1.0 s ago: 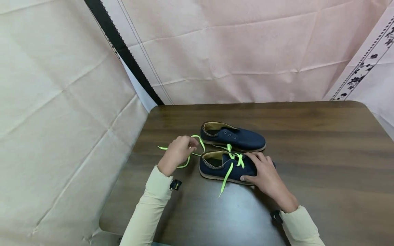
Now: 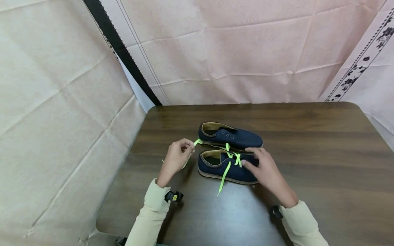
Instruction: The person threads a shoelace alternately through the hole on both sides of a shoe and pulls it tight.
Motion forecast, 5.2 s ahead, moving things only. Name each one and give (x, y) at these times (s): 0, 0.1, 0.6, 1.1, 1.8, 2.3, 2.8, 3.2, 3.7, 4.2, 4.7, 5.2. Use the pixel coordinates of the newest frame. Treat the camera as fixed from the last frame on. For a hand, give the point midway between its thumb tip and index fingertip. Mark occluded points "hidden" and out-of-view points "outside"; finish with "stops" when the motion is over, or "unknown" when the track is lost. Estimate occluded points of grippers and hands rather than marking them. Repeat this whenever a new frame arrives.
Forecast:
navy blue shoe: (234, 168) (234, 168) (234, 168) (236, 168) (238, 168) (223, 156) (211, 144) (206, 143) stops
navy blue shoe: (230, 137) (230, 137) (230, 137) (230, 137) (240, 133) (246, 142) (254, 165) (255, 170) (260, 169) stops
neon green shoelace: (196, 143) (195, 145) (198, 153) (202, 155) (202, 156) (194, 146) (180, 142) (176, 142) (186, 143) (192, 150) (195, 168) (216, 180)
left hand: (192, 147) (192, 145) (204, 149) (213, 173) (212, 173) (204, 159) (191, 152) (188, 150) (197, 149) (204, 149) (211, 169) (239, 188)
right hand: (243, 155) (244, 149) (239, 139) (238, 139) (252, 138) (262, 148) (269, 169) (268, 172) (268, 163) (231, 195) (247, 181) (264, 185)

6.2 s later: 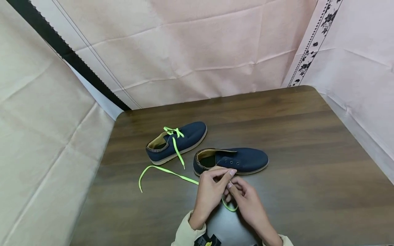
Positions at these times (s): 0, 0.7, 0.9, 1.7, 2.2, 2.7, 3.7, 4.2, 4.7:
neon green shoelace: (194, 182) (194, 182) (194, 181) (193, 181) (204, 188) (206, 189) (209, 190) (211, 191) (228, 180)
left hand: (234, 170) (232, 159) (232, 159) (231, 157) (236, 162) (235, 156) (234, 151) (233, 164) (235, 167)
right hand: (225, 185) (240, 177) (240, 177) (236, 173) (235, 171) (242, 167) (236, 158) (237, 151) (238, 140)

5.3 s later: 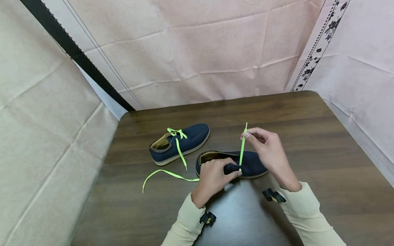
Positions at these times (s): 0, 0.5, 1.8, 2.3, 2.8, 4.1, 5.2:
left hand: (238, 170) (237, 169) (236, 160) (233, 152) (233, 147) (233, 148) (238, 134)
right hand: (241, 135) (243, 127) (246, 136) (240, 154) (237, 158) (236, 157) (237, 145)

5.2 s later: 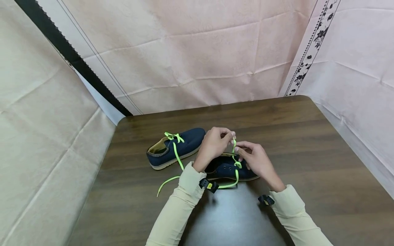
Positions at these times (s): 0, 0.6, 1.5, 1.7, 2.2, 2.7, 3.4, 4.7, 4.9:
left hand: (234, 137) (231, 139) (233, 148) (233, 146) (235, 151) (234, 143) (236, 132) (240, 131) (238, 135)
right hand: (233, 148) (233, 142) (232, 131) (233, 128) (234, 127) (236, 128) (241, 125) (237, 145) (240, 148)

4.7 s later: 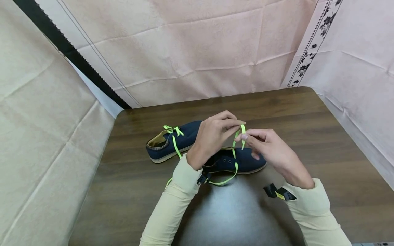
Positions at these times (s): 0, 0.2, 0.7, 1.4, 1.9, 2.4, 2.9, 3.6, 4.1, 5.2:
left hand: (241, 126) (239, 129) (227, 156) (225, 159) (225, 157) (225, 158) (220, 152) (214, 145) (215, 140) (216, 132)
right hand: (238, 139) (241, 142) (242, 154) (234, 164) (229, 164) (228, 167) (230, 165) (231, 150) (233, 153) (235, 155)

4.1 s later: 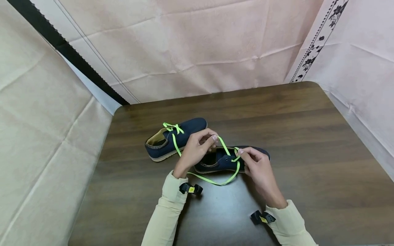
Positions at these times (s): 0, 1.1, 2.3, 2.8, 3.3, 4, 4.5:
navy blue shoe: (231, 160) (233, 160) (230, 159) (230, 158) (229, 159) (229, 161) (230, 169)
left hand: (217, 139) (219, 131) (212, 128) (205, 122) (217, 116) (220, 147) (221, 157)
right hand: (236, 152) (238, 155) (233, 156) (231, 159) (225, 143) (228, 139) (224, 136)

